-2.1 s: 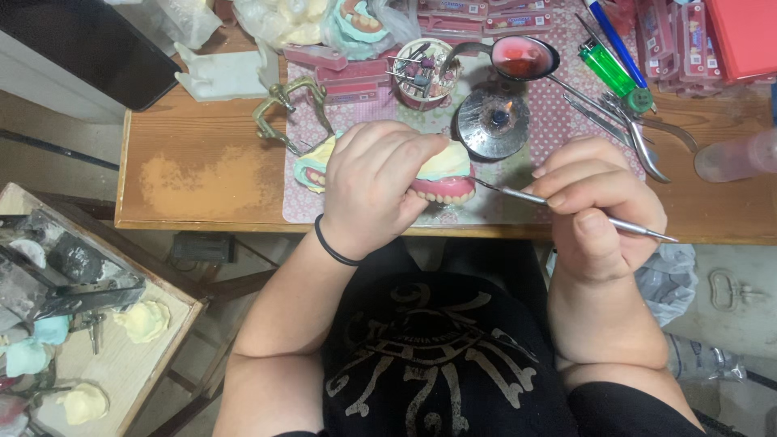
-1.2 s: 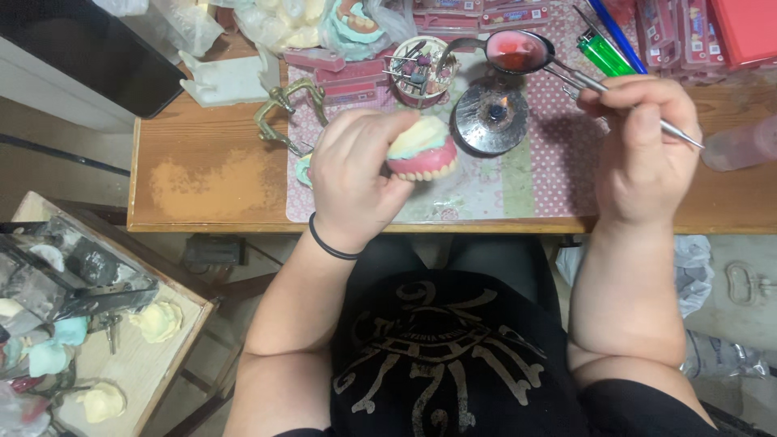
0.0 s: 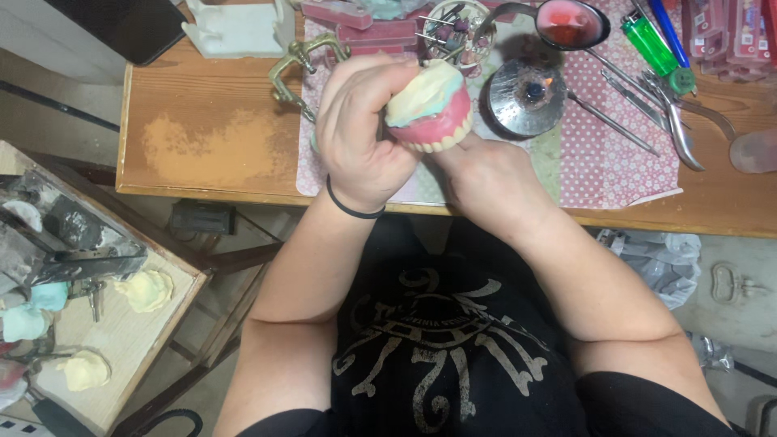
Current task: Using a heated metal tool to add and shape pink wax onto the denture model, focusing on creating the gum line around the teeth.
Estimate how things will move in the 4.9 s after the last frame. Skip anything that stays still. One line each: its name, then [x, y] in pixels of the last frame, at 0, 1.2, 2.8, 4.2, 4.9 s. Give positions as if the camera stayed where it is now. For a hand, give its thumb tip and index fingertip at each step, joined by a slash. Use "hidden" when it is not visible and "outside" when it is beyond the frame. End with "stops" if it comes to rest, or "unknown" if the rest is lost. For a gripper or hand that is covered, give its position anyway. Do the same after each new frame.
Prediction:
pink wax upper denture model on brass articulator arm: [429, 109] [473, 130] [484, 137] [493, 151] [501, 142]
metal wax spatula: [613, 124] [613, 124] [613, 124] [613, 124] [696, 88]
left hand: [436, 98]/[416, 73] [454, 123]/[466, 98] [452, 125]/[484, 103] [468, 150]/[467, 85] [492, 142]/[472, 98]
right hand: [451, 170]/[425, 134] outside unknown

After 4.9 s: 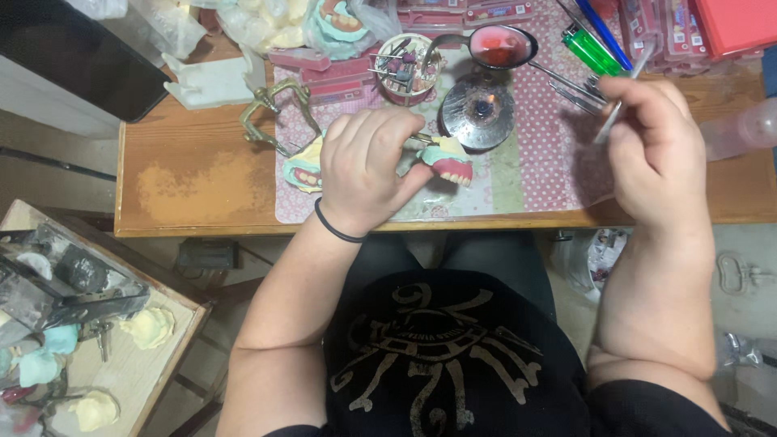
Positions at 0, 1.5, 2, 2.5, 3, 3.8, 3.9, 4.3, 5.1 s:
metal wax spatula: [623, 92] [558, 108] [556, 127] [538, 181] [539, 190] [592, 85] [586, 74] [588, 95] [546, 202]
left hand: [437, 160]/[415, 123] [436, 172]/[416, 131] [436, 174]/[418, 131] [436, 170]/[416, 131] [437, 160]/[416, 134] [419, 164]/[398, 128] [416, 166]/[397, 129] [412, 167]/[394, 128] [410, 165]/[388, 127]
right hand: [620, 131]/[600, 94] [588, 98]/[566, 103] [584, 118]/[562, 123] [556, 183]/[543, 178] [555, 196]/[542, 189] [622, 83]/[600, 86] [612, 65]/[587, 68] [622, 93]/[592, 88] [577, 218]/[549, 206]

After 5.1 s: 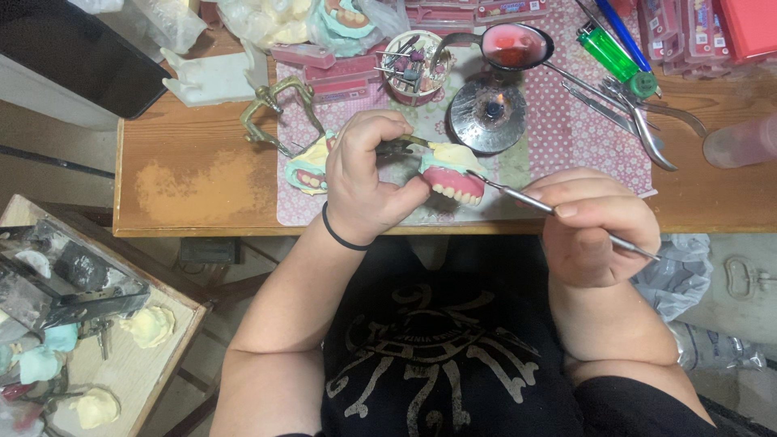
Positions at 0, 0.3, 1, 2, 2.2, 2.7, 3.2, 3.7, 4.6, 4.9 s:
pink wax upper denture model on brass articulator arm: [452, 172] [452, 172] [449, 173] [461, 195] [472, 184] [462, 185] [429, 161] [433, 151] [445, 162] [448, 167]
metal wax spatula: [563, 215] [568, 214] [558, 195] [505, 177] [532, 164] [538, 152] [627, 105] [604, 82] [557, 152] [547, 168]
left hand: [418, 168]/[396, 130] [417, 168]/[395, 130] [412, 168]/[392, 131] [460, 192]/[464, 145] [466, 189]/[401, 140] [470, 198]/[461, 166] [439, 162]/[423, 120] [433, 158]/[423, 115] [438, 184]/[437, 128] [440, 189]/[441, 132]
right hand: [595, 232]/[564, 217] [597, 227]/[568, 214] [598, 203]/[567, 193] [457, 227]/[501, 197] [476, 221]/[528, 192] [484, 220]/[529, 194] [632, 115]/[642, 58] [628, 72]/[605, 71] [576, 149]/[561, 145] [556, 172]/[546, 160]

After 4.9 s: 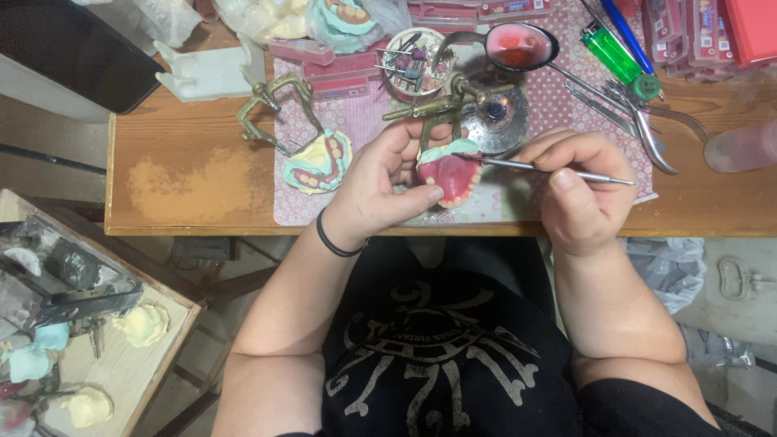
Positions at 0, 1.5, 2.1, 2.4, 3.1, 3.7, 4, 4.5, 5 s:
pink wax upper denture model on brass articulator arm: [448, 168] [448, 168] [430, 156] [427, 156] stops
metal wax spatula: [549, 170] [572, 180] [570, 119] [574, 120] [594, 112] [546, 168] [544, 184] [535, 196] [518, 199]
left hand: [440, 189]/[441, 132] [441, 189]/[443, 131] [418, 170]/[419, 119] [431, 167]/[421, 125] [435, 171]/[427, 133] [437, 171]/[430, 133] [433, 170]/[426, 134] [432, 172]/[424, 127] [437, 177]/[433, 114]
right hand: [558, 175]/[548, 162] [580, 181]/[570, 175] [594, 110]/[575, 113] [601, 111]/[581, 113] [641, 102]/[610, 107] [573, 165]/[557, 162] [568, 187]/[552, 181] [561, 211]/[538, 200] [543, 228]/[512, 200]

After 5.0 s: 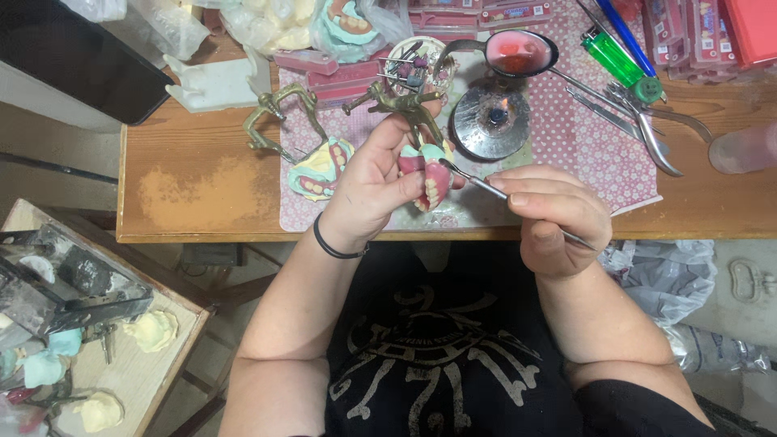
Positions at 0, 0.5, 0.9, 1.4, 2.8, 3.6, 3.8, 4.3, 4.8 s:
pink wax upper denture model on brass articulator arm: [426, 169] [427, 168] [423, 163] [423, 161] [452, 160] [457, 166] [456, 165] [449, 170] [443, 163]
metal wax spatula: [518, 205] [523, 207] [516, 221] [527, 213] [587, 138] [543, 208] [533, 214] [562, 195] [554, 208]
left hand: [438, 184]/[434, 122] [436, 185]/[437, 125] [430, 180]/[430, 114] [434, 175]/[428, 117] [435, 191]/[424, 141] [445, 206]/[424, 118] [445, 205]/[426, 117] [436, 201]/[421, 124] [427, 198]/[399, 131]
right hand: [543, 234]/[513, 206] [543, 235]/[512, 207] [529, 260]/[504, 219] [549, 240]/[519, 206] [606, 134]/[584, 130] [528, 230]/[522, 204] [521, 231]/[515, 208] [587, 218]/[555, 191] [576, 232]/[545, 202]

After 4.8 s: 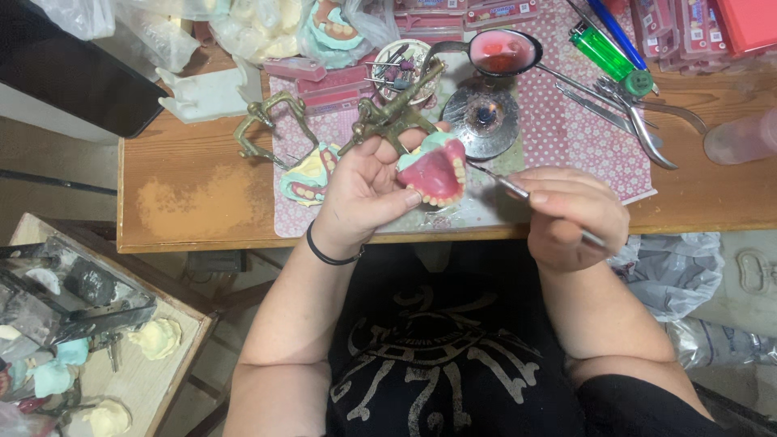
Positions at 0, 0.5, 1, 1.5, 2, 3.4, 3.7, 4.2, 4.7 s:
pink wax upper denture model on brass articulator arm: [432, 165] [434, 148] [435, 151] [434, 152] [435, 153] stops
metal wax spatula: [541, 206] [554, 132] [557, 134] [579, 92] [522, 162] [519, 166] [513, 182] [504, 187] [504, 186]
left hand: [418, 200]/[386, 135] [425, 191]/[396, 123] [430, 194]/[389, 106] [432, 192]/[397, 108] [435, 191]/[403, 108] [436, 197]/[403, 110] stops
right hand: [563, 230]/[534, 200] [577, 125]/[547, 121] [582, 126]/[557, 122] [597, 80]/[581, 83] [541, 157]/[521, 154] [523, 164]/[513, 159] [510, 180]/[501, 172] [498, 190]/[489, 179] [499, 191]/[491, 179]

